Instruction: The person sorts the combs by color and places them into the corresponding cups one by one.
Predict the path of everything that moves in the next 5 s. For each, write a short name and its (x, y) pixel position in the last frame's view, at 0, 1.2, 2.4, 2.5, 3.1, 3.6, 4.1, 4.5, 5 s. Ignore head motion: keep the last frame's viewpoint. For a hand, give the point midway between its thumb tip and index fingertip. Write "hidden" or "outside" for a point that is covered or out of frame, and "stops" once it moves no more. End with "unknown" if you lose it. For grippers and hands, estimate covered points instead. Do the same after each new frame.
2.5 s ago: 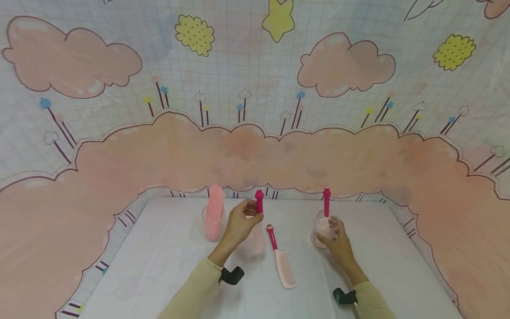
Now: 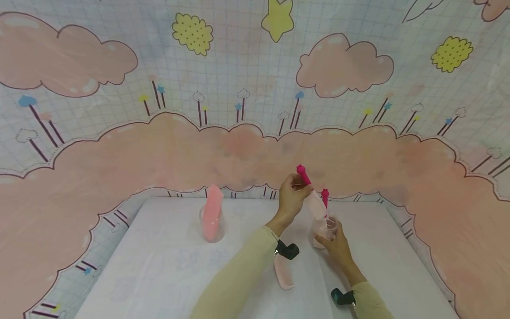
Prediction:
pale pink comb with magenta handle: (312, 193) (324, 212) (327, 220) (328, 221) (326, 218) stops
left hand: (304, 183) (319, 200) (325, 208) (325, 209) (319, 209) (313, 206) (306, 208) (295, 213) (279, 220)

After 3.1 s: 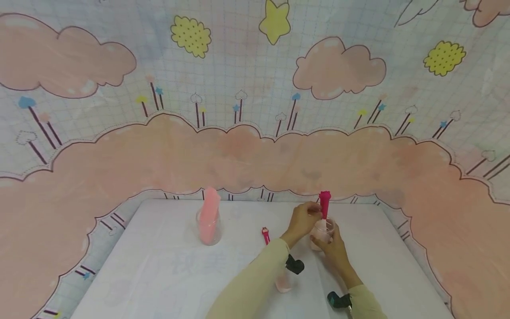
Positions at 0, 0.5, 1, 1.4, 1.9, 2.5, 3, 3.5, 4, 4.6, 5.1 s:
pale pink comb with cartoon-face magenta handle: (275, 259) (275, 259) (275, 259) (275, 259) (275, 259) (275, 259) (275, 259) (277, 259) (272, 260) (272, 255) (272, 249)
left hand: (316, 210) (310, 207) (302, 209) (292, 214) (276, 221) (263, 227) (262, 235) (265, 238) (263, 240) (267, 235) (266, 229)

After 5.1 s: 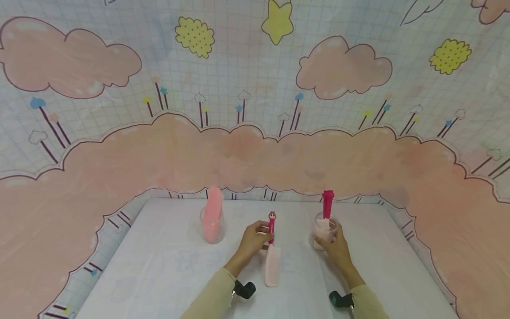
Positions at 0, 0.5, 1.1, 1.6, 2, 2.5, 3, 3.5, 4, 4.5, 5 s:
pale pink comb with cartoon-face magenta handle: (273, 250) (271, 244) (274, 233) (281, 219) (289, 212) (298, 202) (309, 195) (318, 197) (323, 204) (323, 212) (325, 219)
left hand: (267, 230) (266, 223) (267, 214) (274, 203) (281, 196) (289, 188) (298, 181) (307, 183) (314, 189) (316, 197) (318, 203)

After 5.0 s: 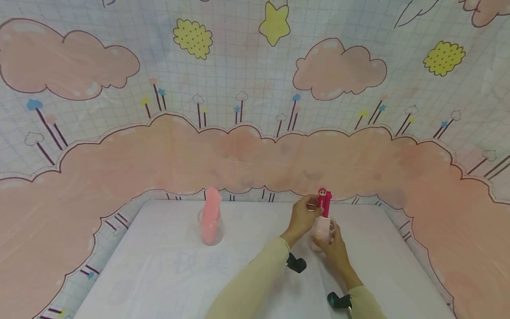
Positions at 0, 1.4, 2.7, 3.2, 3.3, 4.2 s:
left hand: (316, 204) (318, 208) (306, 210) (295, 211) (293, 212) (267, 220)

